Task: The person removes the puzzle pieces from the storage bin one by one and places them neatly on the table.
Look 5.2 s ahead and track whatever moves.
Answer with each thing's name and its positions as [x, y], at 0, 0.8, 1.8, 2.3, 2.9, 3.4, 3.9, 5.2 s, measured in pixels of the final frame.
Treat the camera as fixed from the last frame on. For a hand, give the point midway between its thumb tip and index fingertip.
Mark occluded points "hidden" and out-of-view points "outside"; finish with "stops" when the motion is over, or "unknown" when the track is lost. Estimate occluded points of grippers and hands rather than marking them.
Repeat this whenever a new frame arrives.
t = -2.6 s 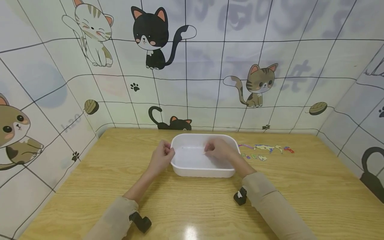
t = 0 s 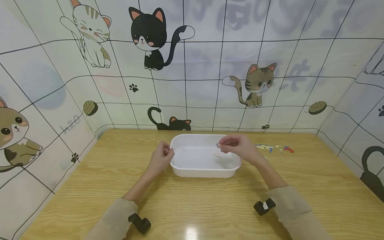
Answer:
small pink-purple puzzle piece: [218, 145] [244, 143] [269, 154] [269, 159] stops
right hand: [223, 146] [249, 144] [273, 154] [273, 159] [276, 155] [272, 147] [258, 144] [216, 150]

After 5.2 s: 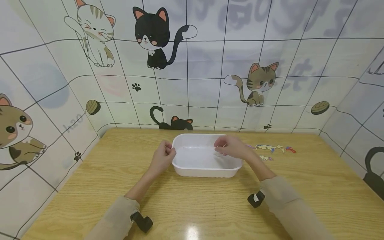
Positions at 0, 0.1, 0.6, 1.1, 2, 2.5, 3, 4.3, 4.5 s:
magenta puzzle piece: [219, 156] [219, 156] [218, 157] [216, 157] [212, 155] [209, 153] [210, 151] [243, 143] [251, 144]
right hand: [218, 149] [217, 149] [221, 154] [218, 157] [215, 155] [212, 153] [214, 151] [248, 141] [257, 142]

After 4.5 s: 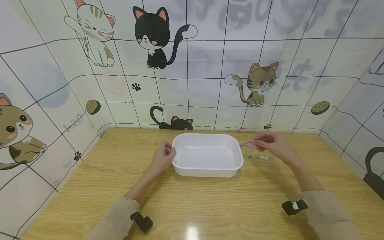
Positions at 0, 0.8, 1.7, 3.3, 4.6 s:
magenta puzzle piece: [251, 144] [275, 152] [280, 159] hidden [279, 160]
right hand: [257, 142] [280, 151] [287, 158] [251, 143] [226, 150]

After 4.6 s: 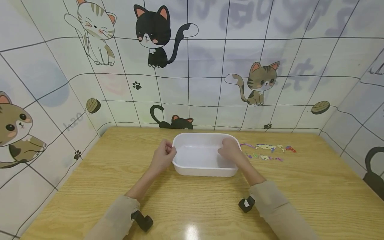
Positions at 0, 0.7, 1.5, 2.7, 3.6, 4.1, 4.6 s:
small tan puzzle piece: hidden hidden [213, 155] [211, 152] [217, 145] [231, 142] [249, 143]
right hand: [226, 150] [221, 149] [217, 156] [214, 152] [221, 145] [235, 142] [255, 142]

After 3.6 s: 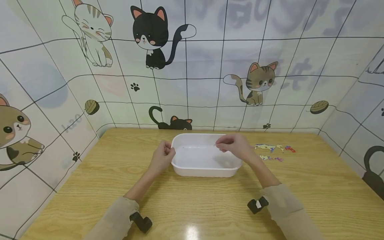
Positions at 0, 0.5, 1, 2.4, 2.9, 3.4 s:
small tan puzzle piece: [216, 145] [229, 142] [248, 144] [288, 158] stops
right hand: [219, 145] [233, 143] [253, 143] [294, 159] stops

